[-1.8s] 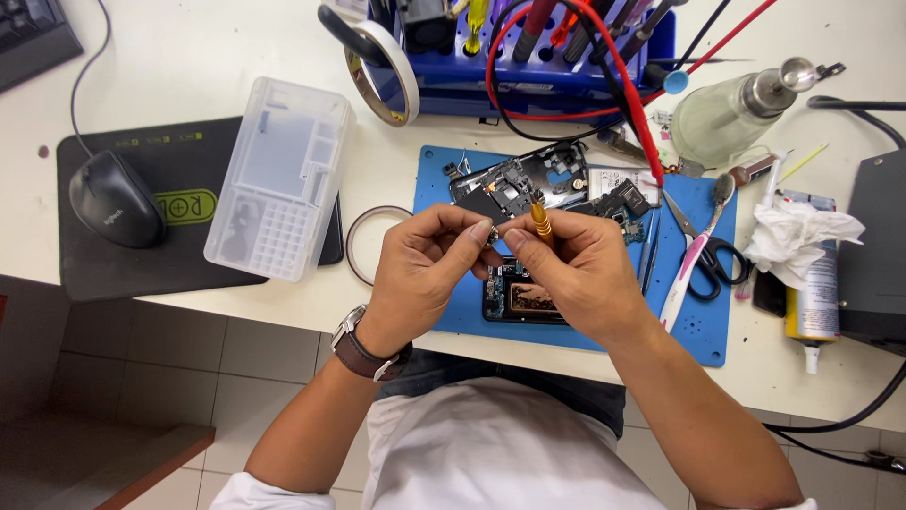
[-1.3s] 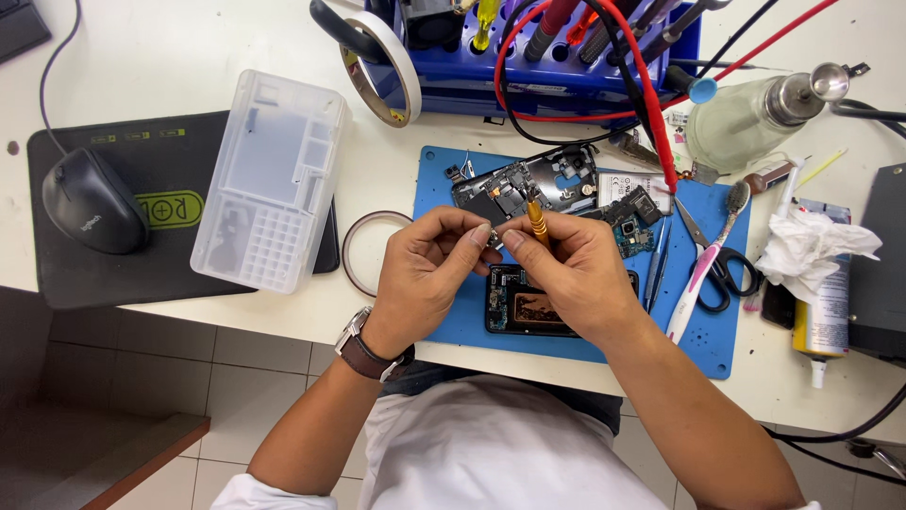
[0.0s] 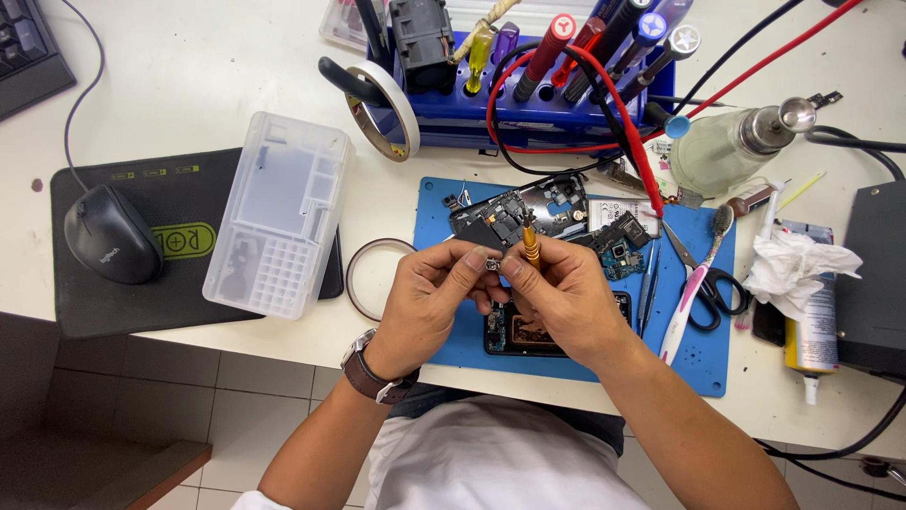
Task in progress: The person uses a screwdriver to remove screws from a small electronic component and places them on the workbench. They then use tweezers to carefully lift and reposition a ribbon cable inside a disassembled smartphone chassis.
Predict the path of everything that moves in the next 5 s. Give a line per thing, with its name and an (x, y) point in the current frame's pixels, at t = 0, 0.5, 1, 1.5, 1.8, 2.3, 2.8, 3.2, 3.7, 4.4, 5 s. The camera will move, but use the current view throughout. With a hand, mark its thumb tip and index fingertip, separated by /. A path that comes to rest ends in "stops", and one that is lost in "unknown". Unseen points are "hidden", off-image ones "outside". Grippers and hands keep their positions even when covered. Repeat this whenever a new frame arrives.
gold precision screwdriver: (531, 245) (529, 247) (526, 254) (523, 256) (526, 255) (524, 261) (521, 261) (523, 263) stops
left hand: (482, 250)/(502, 257) (480, 246)/(497, 267) (481, 251)/(489, 277) (485, 253)/(488, 285) (483, 253)/(491, 284) (489, 261)/(491, 285) (486, 260)/(488, 284) (486, 259)/(488, 284) (486, 264)/(488, 289) (484, 262)/(491, 284) (478, 256)/(488, 279)
right hand: (503, 260)/(501, 279) (500, 272)/(500, 279) (499, 274)/(496, 278) stops

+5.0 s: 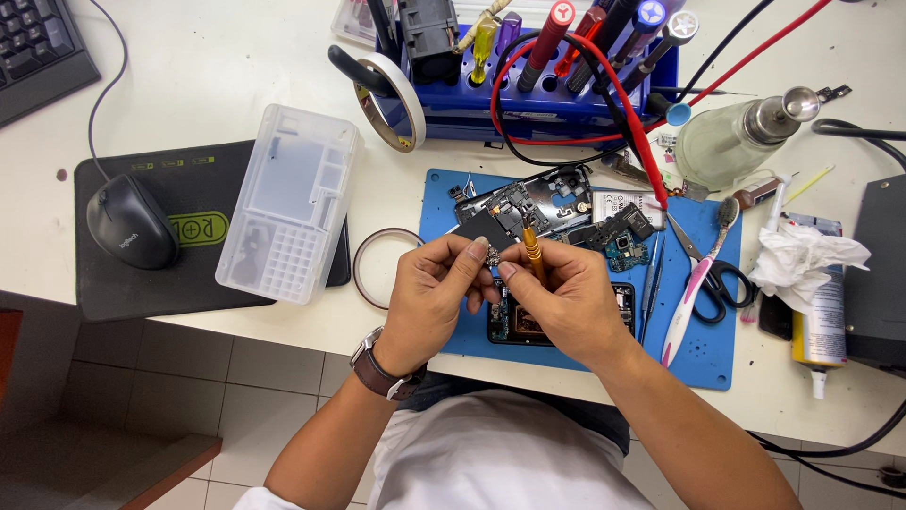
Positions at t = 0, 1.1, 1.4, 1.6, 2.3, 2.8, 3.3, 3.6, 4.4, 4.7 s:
left hand: (482, 243)/(491, 267) (480, 251)/(491, 274) (479, 254)/(488, 279) (478, 254)/(489, 280) (475, 252)/(487, 264) (474, 247)/(488, 268) (483, 267)/(495, 262) (479, 269)/(492, 261) stops
right hand: (501, 266)/(493, 265) (499, 268)/(497, 264) (497, 278)/(494, 262) (498, 274)/(488, 267) (499, 266)/(488, 291) (496, 261)/(488, 253) (504, 257)/(491, 252) (505, 256)/(489, 255) (501, 262)/(489, 263) (499, 265)/(490, 266)

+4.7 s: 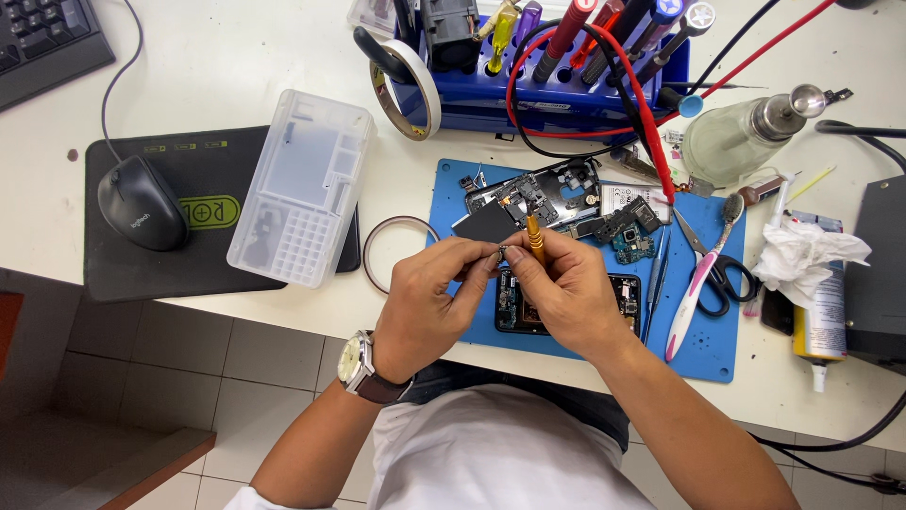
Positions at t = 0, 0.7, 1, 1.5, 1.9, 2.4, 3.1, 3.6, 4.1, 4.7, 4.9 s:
gold precision screwdriver: (535, 238) (532, 237) (531, 238) (531, 235) (535, 235) (539, 236) (546, 224) stops
small electronic component with flex cable: (501, 254) (498, 257) (497, 255) (498, 249) (502, 248) (505, 250) (519, 247) (520, 248) stops
left hand: (487, 257)/(499, 248) (483, 258)/(498, 254) (482, 257)/(496, 253) (458, 259)/(458, 257) (454, 276)/(463, 279) (452, 268)/(461, 259) (504, 255)/(515, 244) (509, 255)/(515, 253) (489, 241)/(500, 252) (509, 244)/(513, 242) (516, 242)/(522, 237)
right hand: (511, 253)/(502, 254) (507, 252)/(496, 257) (503, 248)/(492, 251) (508, 250)/(498, 253) (510, 249)/(500, 250) (514, 252)/(505, 252) (529, 242)/(513, 243) stops

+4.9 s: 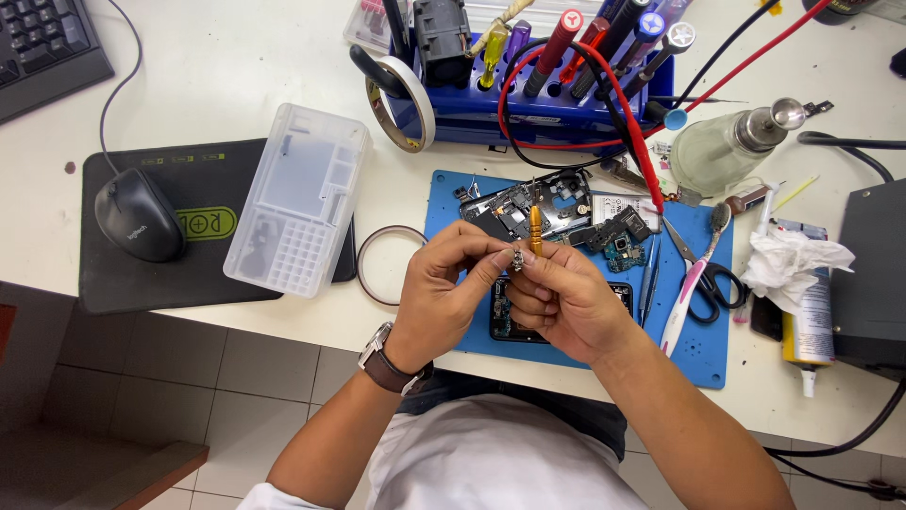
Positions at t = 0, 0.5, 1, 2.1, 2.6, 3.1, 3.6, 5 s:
gold precision screwdriver: (535, 232) (532, 230) (528, 233) (532, 230) (529, 233) (549, 244) (549, 246) (559, 240)
right hand: (521, 256)/(502, 254) (517, 253)/(498, 258) (515, 257)/(513, 269) (520, 253)/(507, 261) (515, 254)/(504, 268) (513, 264)/(506, 255) stops

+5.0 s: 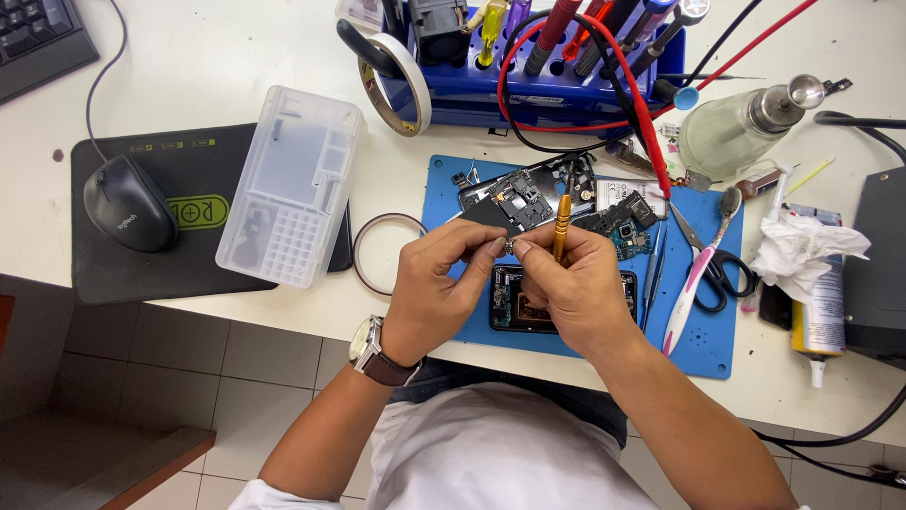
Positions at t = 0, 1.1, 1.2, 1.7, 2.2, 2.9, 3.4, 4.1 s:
gold precision screwdriver: (561, 228) (544, 242) (542, 243) (541, 246) (543, 244) (546, 243) (522, 233) (499, 286)
small electronic component with flex cable: (510, 245) (499, 243) (498, 243) (497, 249) (498, 250) (499, 248) (470, 256) (452, 289)
left hand: (495, 241)/(506, 235) (487, 247)/(491, 238) (485, 245)/(489, 238) (491, 248)/(493, 248) (488, 246)/(493, 248) (490, 246)/(494, 243) (461, 259)/(463, 253) (443, 293)/(443, 289)
right hand: (516, 248)/(510, 243) (498, 263)/(496, 247) (499, 260)/(498, 246) (498, 258)/(496, 255) (507, 258)/(498, 258) (505, 257)/(501, 253) (527, 252)/(512, 219) (512, 294)/(509, 288)

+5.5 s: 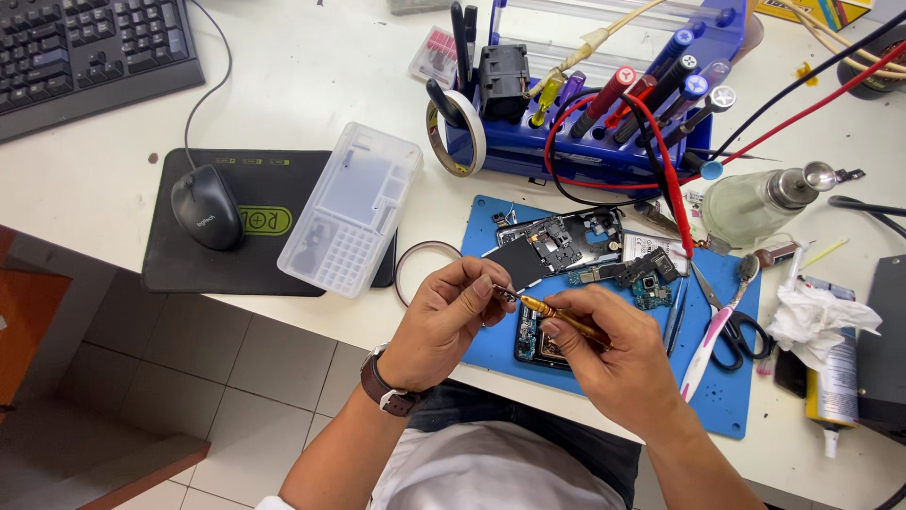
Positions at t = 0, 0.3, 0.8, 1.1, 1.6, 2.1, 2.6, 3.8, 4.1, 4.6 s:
gold precision screwdriver: (559, 317) (558, 317) (558, 320) (558, 321) (561, 320) (558, 323) (555, 321) (639, 307) (626, 285) (595, 286)
small electronic component with flex cable: (503, 292) (501, 293) (502, 295) (503, 294) (506, 290) (503, 290) (508, 290) (561, 284) hidden hidden
left hand: (488, 282)/(501, 285) (487, 278)/(498, 287) (486, 277)/(496, 289) (487, 275)/(501, 288) (495, 277)/(500, 288) (484, 273)/(511, 290) (494, 279)/(507, 289) (509, 314)/(509, 300) (524, 353)/(522, 329) (519, 338)/(523, 325)
right hand: (543, 325)/(543, 306) (540, 326)/(544, 311) (543, 328)/(543, 314) (542, 328)/(543, 312) (548, 326)/(544, 311) (548, 328)/(542, 312) (552, 330)/(545, 313) (628, 315)/(642, 306) (618, 295)/(628, 280) (583, 296)/(593, 263)

